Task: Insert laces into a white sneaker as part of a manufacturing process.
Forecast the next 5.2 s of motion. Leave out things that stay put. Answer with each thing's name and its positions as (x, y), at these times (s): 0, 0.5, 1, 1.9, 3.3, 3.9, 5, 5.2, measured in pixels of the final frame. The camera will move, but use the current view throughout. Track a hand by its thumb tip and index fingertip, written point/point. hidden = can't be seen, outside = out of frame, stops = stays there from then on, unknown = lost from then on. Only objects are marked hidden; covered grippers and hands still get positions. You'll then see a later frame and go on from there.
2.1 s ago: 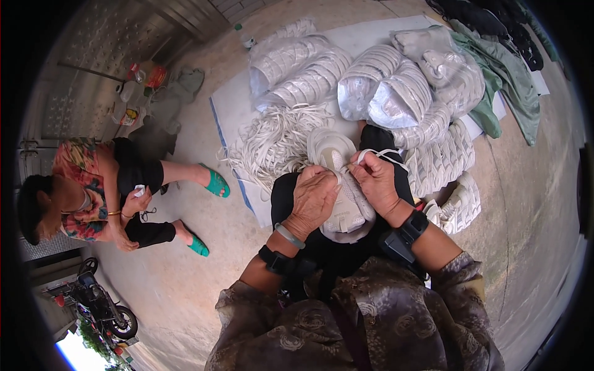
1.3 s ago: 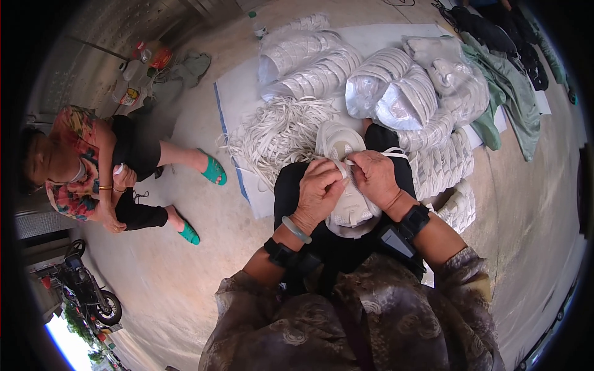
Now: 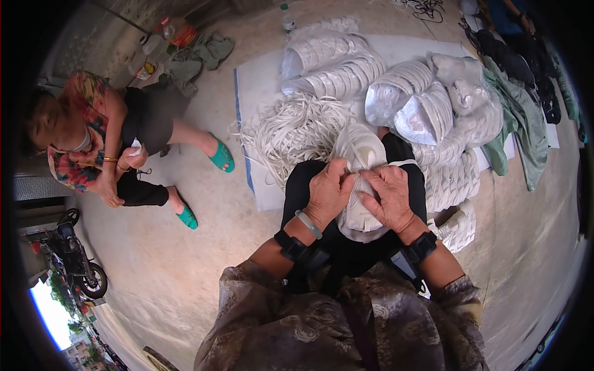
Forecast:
white flat shoelace: (358, 173) (361, 176) (367, 173) (353, 163) (383, 167) (375, 168) (357, 168) (364, 170)
left hand: (353, 179)/(347, 169) (348, 192)/(340, 169) (351, 193)/(341, 167) (348, 190)/(354, 177) (342, 186)/(339, 174) (343, 179)/(342, 175) stops
right hand: (362, 197)/(364, 173) (362, 201)/(361, 180) (360, 201)/(359, 181) (346, 132)/(349, 128) (353, 186)/(360, 176) (351, 184)/(358, 170) (353, 185)/(355, 178) (394, 215)/(397, 215)

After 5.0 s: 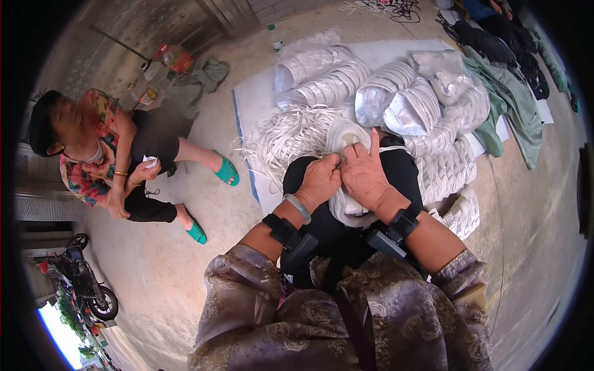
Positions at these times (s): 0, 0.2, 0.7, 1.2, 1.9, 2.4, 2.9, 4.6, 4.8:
white flat shoelace: (349, 158) (356, 159) (363, 164) (364, 160) (352, 163) (358, 161) (361, 168) (373, 158) (360, 165)
left hand: (336, 168)/(338, 161) (338, 170)/(333, 154) (339, 172)/(340, 156) (338, 162)/(344, 156) (333, 166)/(334, 160) (345, 168)/(332, 147) (362, 170)/(332, 132) (361, 178)/(360, 176) (322, 228)/(314, 229)
right hand: (347, 173)/(348, 168) (391, 198)/(394, 199) (454, 249)/(459, 253) (375, 190)/(377, 178) (412, 239)/(415, 235) (394, 190)/(399, 179) (369, 174)/(372, 155) (368, 173)/(376, 154) (370, 175)/(380, 155)

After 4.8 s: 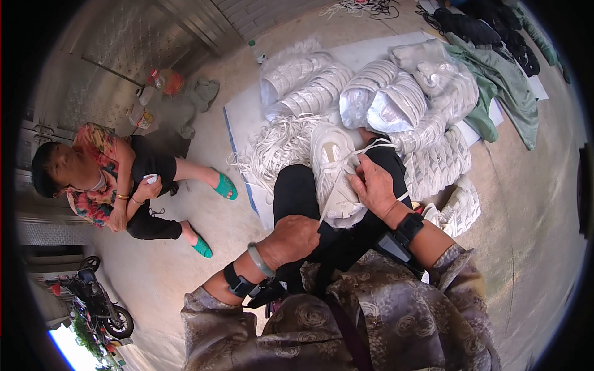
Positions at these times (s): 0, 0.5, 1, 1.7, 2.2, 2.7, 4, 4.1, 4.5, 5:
white flat shoelace: (341, 170) (335, 177) (320, 186) (318, 184) (312, 179) (321, 177) (341, 169) (340, 170) (340, 174) (367, 225)
left hand: (309, 234)/(302, 235) (197, 291)/(199, 295) (108, 305)/(97, 281) (94, 270)/(110, 277) (270, 173)/(272, 170) (283, 188)/(288, 183) (329, 197)/(335, 199) (330, 199)/(332, 190) (377, 211)/(384, 187) (369, 243)/(365, 240)
right hand: (352, 178)/(359, 157) (355, 171)/(362, 152) (361, 153)/(357, 145) (395, 224)/(389, 208) unknown

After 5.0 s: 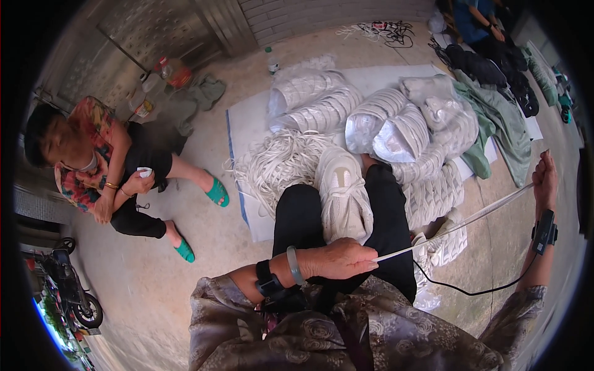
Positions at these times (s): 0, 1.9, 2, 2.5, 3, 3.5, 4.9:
white flat shoelace: (368, 250) (344, 215) (343, 214) (345, 201) (340, 196) (342, 198) (340, 205)
right hand: (548, 153)/(544, 157) (344, 196)/(342, 192) (343, 195)/(342, 191) (341, 174)/(346, 170) (347, 175)/(354, 173) (350, 180)/(349, 181) (325, 191)/(327, 184)

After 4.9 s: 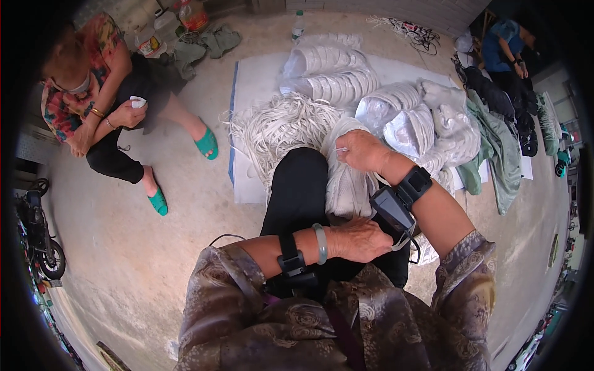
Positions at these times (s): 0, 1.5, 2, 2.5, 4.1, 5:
white flat shoelace: (353, 176) (373, 198) (354, 177) (359, 172) (341, 175) (358, 170)
left hand: (386, 251)/(375, 247) (381, 301)/(382, 294) (222, 190)/(224, 200) (333, 192)/(342, 177) (117, 220)/(117, 226) (332, 150)/(334, 159)
right hand: (338, 158)/(341, 153) (387, 217)/(387, 211) (440, 241)/(439, 236) (372, 197)/(377, 178) (462, 232)/(458, 230) (380, 161)/(378, 154)

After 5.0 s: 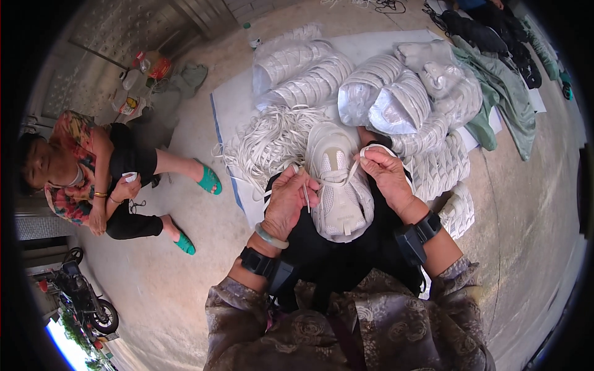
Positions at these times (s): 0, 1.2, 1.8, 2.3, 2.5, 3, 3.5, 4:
white flat shoelace: (338, 181) (334, 181) (335, 180) (334, 179) (334, 180) (324, 182) stops
left hand: (303, 170)/(308, 178) (307, 192)/(311, 189) (311, 179)/(308, 176) (312, 182)/(307, 180) (314, 177)/(306, 173) (326, 200)/(313, 181) (320, 198)/(317, 189) (316, 193)/(318, 176)
right hand: (361, 162)/(356, 156) (353, 176)/(362, 173) (354, 177)/(363, 177) (354, 178)/(363, 177) (356, 177)/(366, 178) (333, 198)/(330, 192) (329, 197)/(327, 187) (327, 197)/(326, 185)

